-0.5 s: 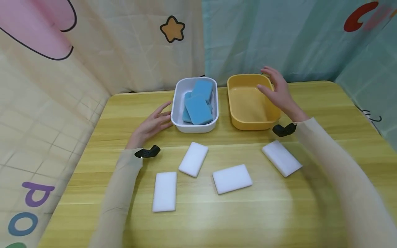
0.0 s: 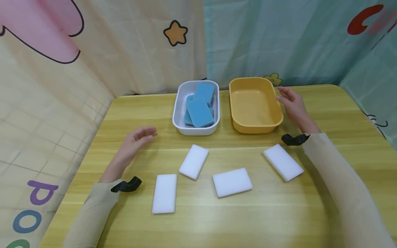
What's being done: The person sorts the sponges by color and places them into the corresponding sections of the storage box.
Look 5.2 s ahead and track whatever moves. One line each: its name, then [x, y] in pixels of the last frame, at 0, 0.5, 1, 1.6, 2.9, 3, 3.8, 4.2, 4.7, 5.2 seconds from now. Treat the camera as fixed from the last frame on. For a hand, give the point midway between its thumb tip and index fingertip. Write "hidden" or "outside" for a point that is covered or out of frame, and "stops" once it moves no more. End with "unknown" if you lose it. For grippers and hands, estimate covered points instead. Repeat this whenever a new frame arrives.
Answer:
white sponge: [164, 194] [164, 194] [164, 194] [167, 197] [173, 194] [176, 191] [205, 156] [220, 143] [232, 130] [239, 117]
left hand: [153, 133] [165, 166] [173, 187] [172, 205] [176, 205] [178, 200] [208, 165] [225, 152] [237, 136] [245, 122]
right hand: [277, 91] [275, 99] stops

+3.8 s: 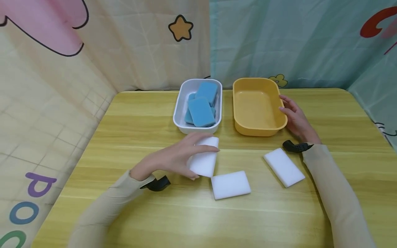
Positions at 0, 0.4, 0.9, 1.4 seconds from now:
white sponge: [204, 156] [221, 144] [233, 131] [241, 117]
left hand: [207, 166] [224, 153] [238, 138] [247, 123]

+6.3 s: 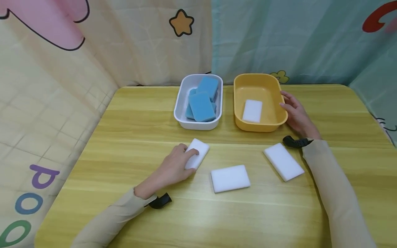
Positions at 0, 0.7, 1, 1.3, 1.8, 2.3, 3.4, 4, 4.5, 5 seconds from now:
white sponge: [195, 155] [207, 145] [215, 141] [224, 133] [238, 122] [250, 110] [257, 101] [255, 103] stops
left hand: [195, 162] [204, 154] [212, 149] [221, 141] [235, 129] [248, 117] [258, 105] [258, 105] [253, 104] [245, 112]

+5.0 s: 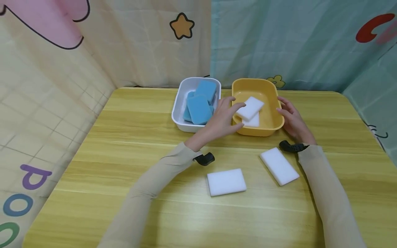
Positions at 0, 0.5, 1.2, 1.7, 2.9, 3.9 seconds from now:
white sponge: [226, 182] [226, 182] [226, 182] [227, 181] [235, 178] [245, 146]
left hand: [244, 114] [235, 129] [230, 168] [227, 190] [231, 186] [243, 154]

